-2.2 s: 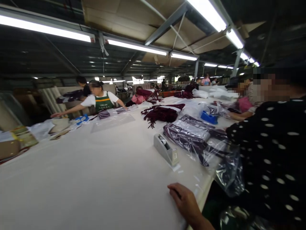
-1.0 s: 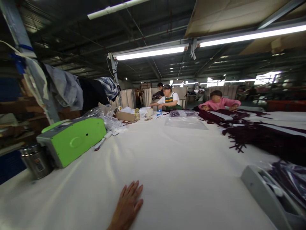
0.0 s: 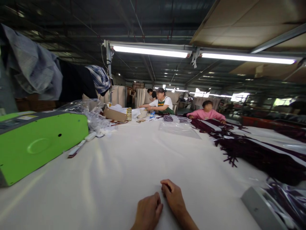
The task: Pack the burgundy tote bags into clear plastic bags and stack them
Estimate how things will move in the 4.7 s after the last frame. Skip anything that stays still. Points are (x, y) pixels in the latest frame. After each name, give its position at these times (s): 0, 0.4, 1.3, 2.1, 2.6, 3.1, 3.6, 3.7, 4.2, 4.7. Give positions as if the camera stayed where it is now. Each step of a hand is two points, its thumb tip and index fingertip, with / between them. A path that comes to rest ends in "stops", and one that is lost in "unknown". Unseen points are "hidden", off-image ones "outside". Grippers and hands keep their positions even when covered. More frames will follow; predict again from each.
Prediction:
folded stack of clear plastic bags: hidden hidden (135, 108) (135, 108) (161, 142) (163, 142) (156, 161) (155, 175) outside outside
left hand: (159, 204)/(160, 204) (161, 204)/(163, 203) (162, 203)/(163, 202) (160, 205)/(163, 203) (161, 205)/(163, 204) (162, 206)/(164, 205) (159, 188)/(161, 191) (151, 180)/(153, 182) (162, 223)/(161, 217) (152, 229)/outside
right hand: (164, 184)/(160, 184) (164, 183)/(162, 182) (164, 183)/(162, 182) (177, 125)/(176, 130) (150, 140)/(162, 135) (166, 149)/(169, 143) (168, 188)/(161, 179) (182, 220)/(173, 212) outside (161, 204)/(157, 194)

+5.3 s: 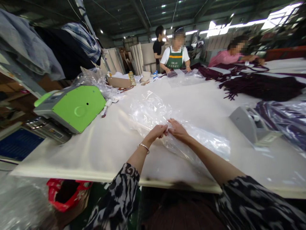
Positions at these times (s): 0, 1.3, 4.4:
folded stack of clear plastic bags: (177, 135) (164, 133) (167, 134)
folded stack of clear plastic bags: hidden (173, 121) (186, 109)
right hand: (170, 130)/(167, 121) (177, 107)/(179, 101) (190, 122)/(192, 108)

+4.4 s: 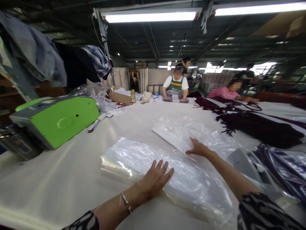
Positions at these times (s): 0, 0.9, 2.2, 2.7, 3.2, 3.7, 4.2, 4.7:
folded stack of clear plastic bags: (155, 171) (166, 137) (176, 114) stops
folded stack of clear plastic bags: (182, 139) hidden hidden hidden hidden (157, 147) stops
crumpled clear plastic wrapper: hidden hidden hidden (132, 122) (87, 148) stops
large clear plastic bag: (203, 134) hidden hidden hidden hidden (182, 95) (220, 92) (175, 149)
left hand: (163, 186)/(173, 170) (173, 141)/(179, 138) (180, 128)/(180, 127) (117, 122)/(115, 125) (88, 140)/(81, 132) (148, 117)/(145, 116) (155, 98)/(156, 100) (94, 91)/(91, 100)

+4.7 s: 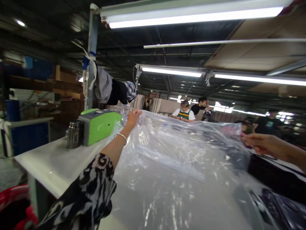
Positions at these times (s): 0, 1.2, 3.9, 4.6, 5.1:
large clear plastic bag: (182, 163) (162, 178) (175, 200) stops
left hand: (143, 112)/(140, 116) (162, 120)/(158, 126) (158, 157)/(159, 154) unknown
right hand: (240, 135)/(240, 138) (180, 126)/(181, 123) (162, 179)/(159, 175) (159, 181)/(159, 171) (159, 179)/(159, 174)

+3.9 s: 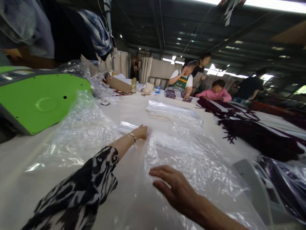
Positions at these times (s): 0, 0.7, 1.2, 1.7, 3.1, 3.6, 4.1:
folded stack of clear plastic bags: (160, 139) hidden hidden outside outside outside outside
right hand: (153, 187)/(148, 176) (149, 170)/(149, 155) (150, 165)/(150, 157) (60, 225)/outside outside/(37, 215) (58, 193)/(85, 172) (65, 191)/(83, 189)

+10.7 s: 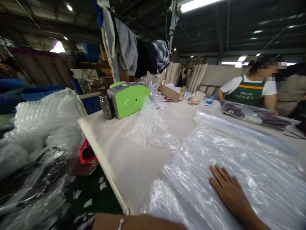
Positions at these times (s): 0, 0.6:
left hand: outside/(200, 224) (141, 121)/(143, 127)
right hand: (212, 182)/(207, 169) (195, 168)/(202, 152)

